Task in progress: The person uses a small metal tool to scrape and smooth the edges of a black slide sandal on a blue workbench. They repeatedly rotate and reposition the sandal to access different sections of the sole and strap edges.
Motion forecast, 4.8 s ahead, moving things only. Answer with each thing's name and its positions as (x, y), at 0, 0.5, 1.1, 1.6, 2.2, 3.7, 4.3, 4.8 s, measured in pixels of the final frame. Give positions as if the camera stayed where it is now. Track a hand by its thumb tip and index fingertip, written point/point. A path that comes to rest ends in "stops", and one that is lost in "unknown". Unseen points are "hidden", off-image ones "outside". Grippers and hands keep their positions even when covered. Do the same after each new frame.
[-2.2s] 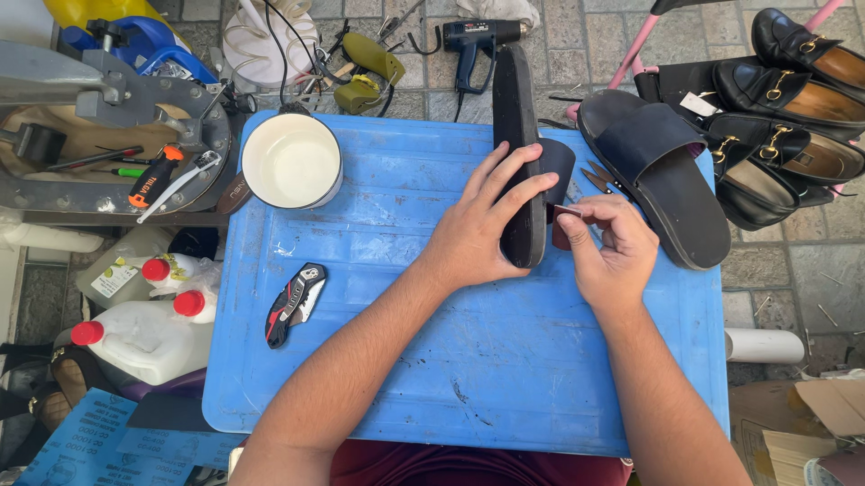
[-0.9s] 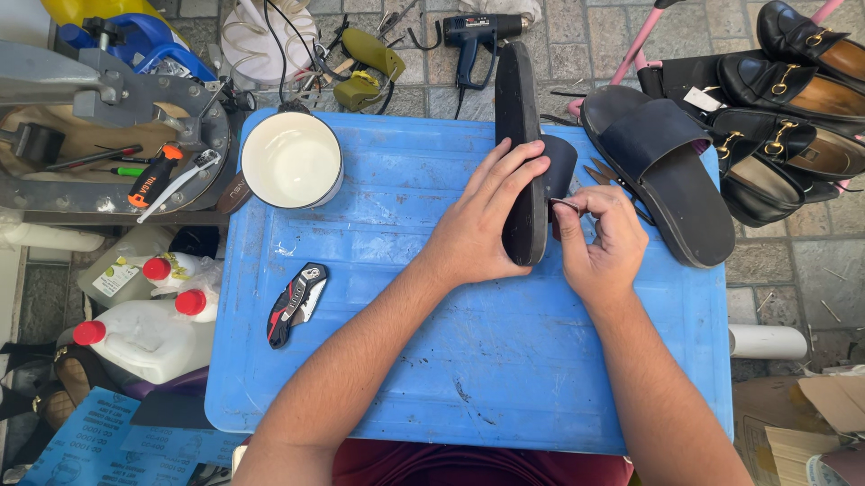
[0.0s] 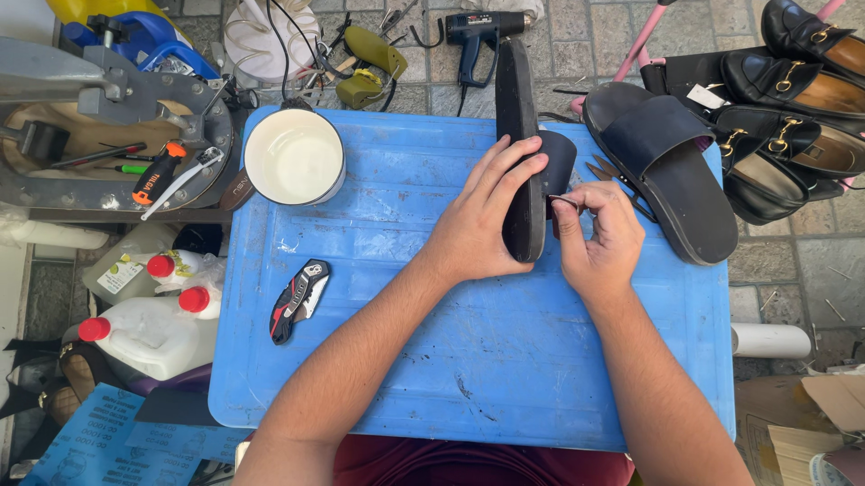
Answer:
small folded reddish-brown sandpaper: (560, 207) (562, 202) (562, 204) (569, 209) (582, 220) (557, 237) (563, 228) (579, 222)
left hand: (532, 255)/(541, 157) (539, 251)/(538, 164) (533, 258)/(556, 164) (527, 259)/(563, 170) (530, 254)/(564, 173) (524, 257)/(555, 172) stops
right hand: (556, 199)/(568, 199) (558, 198)/(570, 200) (559, 199)/(569, 201) (563, 208)/(575, 204) (569, 217)/(581, 213) (544, 229)/(556, 238) (553, 219)/(563, 230) (565, 215)/(576, 219)

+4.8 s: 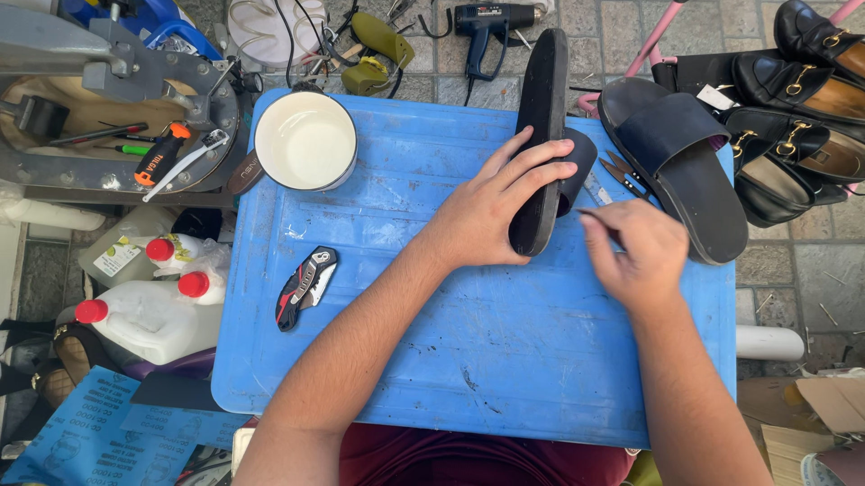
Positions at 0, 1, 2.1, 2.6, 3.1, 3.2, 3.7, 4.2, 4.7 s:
black slide sandal: (545, 143) (546, 144) (549, 146) (546, 144) (543, 143) (542, 142) (497, 138) (511, 151) (517, 163)
small folded reddish-brown sandpaper: (596, 221) (581, 219) (574, 234) (570, 235) (572, 225) (574, 220) (614, 205) (607, 212) (602, 221)
left hand: (530, 255)/(571, 171) (530, 257)/(572, 172) (532, 252)/(574, 172) (533, 249)/(573, 171) (536, 247)/(562, 158) (538, 249)/(559, 159) (532, 199)/(460, 111) (545, 230)/(470, 162) (541, 266)/(499, 199)
right hand: (582, 213)/(593, 217) (569, 217)/(582, 217) (558, 227)/(569, 227) (557, 227)/(568, 229) (560, 217)/(568, 219) (564, 214)/(573, 219) (616, 209)/(609, 214) (614, 206)/(602, 210) (605, 206)/(592, 207)

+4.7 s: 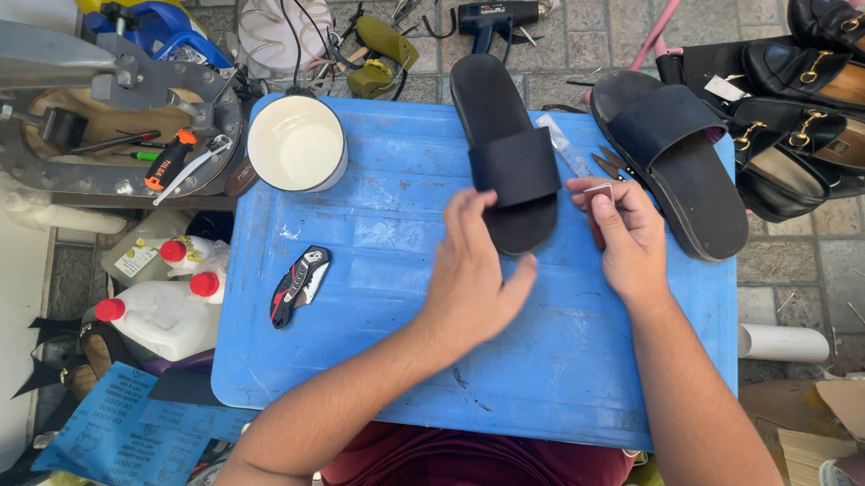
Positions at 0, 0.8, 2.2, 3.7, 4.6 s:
black slide sandal: (504, 154) (496, 173) (496, 188) stops
small folded reddish-brown sandpaper: (597, 212) (605, 210) (598, 197) (573, 189) (577, 195)
left hand: (531, 258)/(486, 190) (544, 200)/(550, 173) (556, 170)/(553, 154) (559, 175)/(545, 169) (566, 178)/(551, 173)
right hand: (600, 197)/(588, 198) (606, 194)/(602, 192) (602, 195)/(608, 187) (573, 208)/(575, 186) (574, 213)/(579, 191)

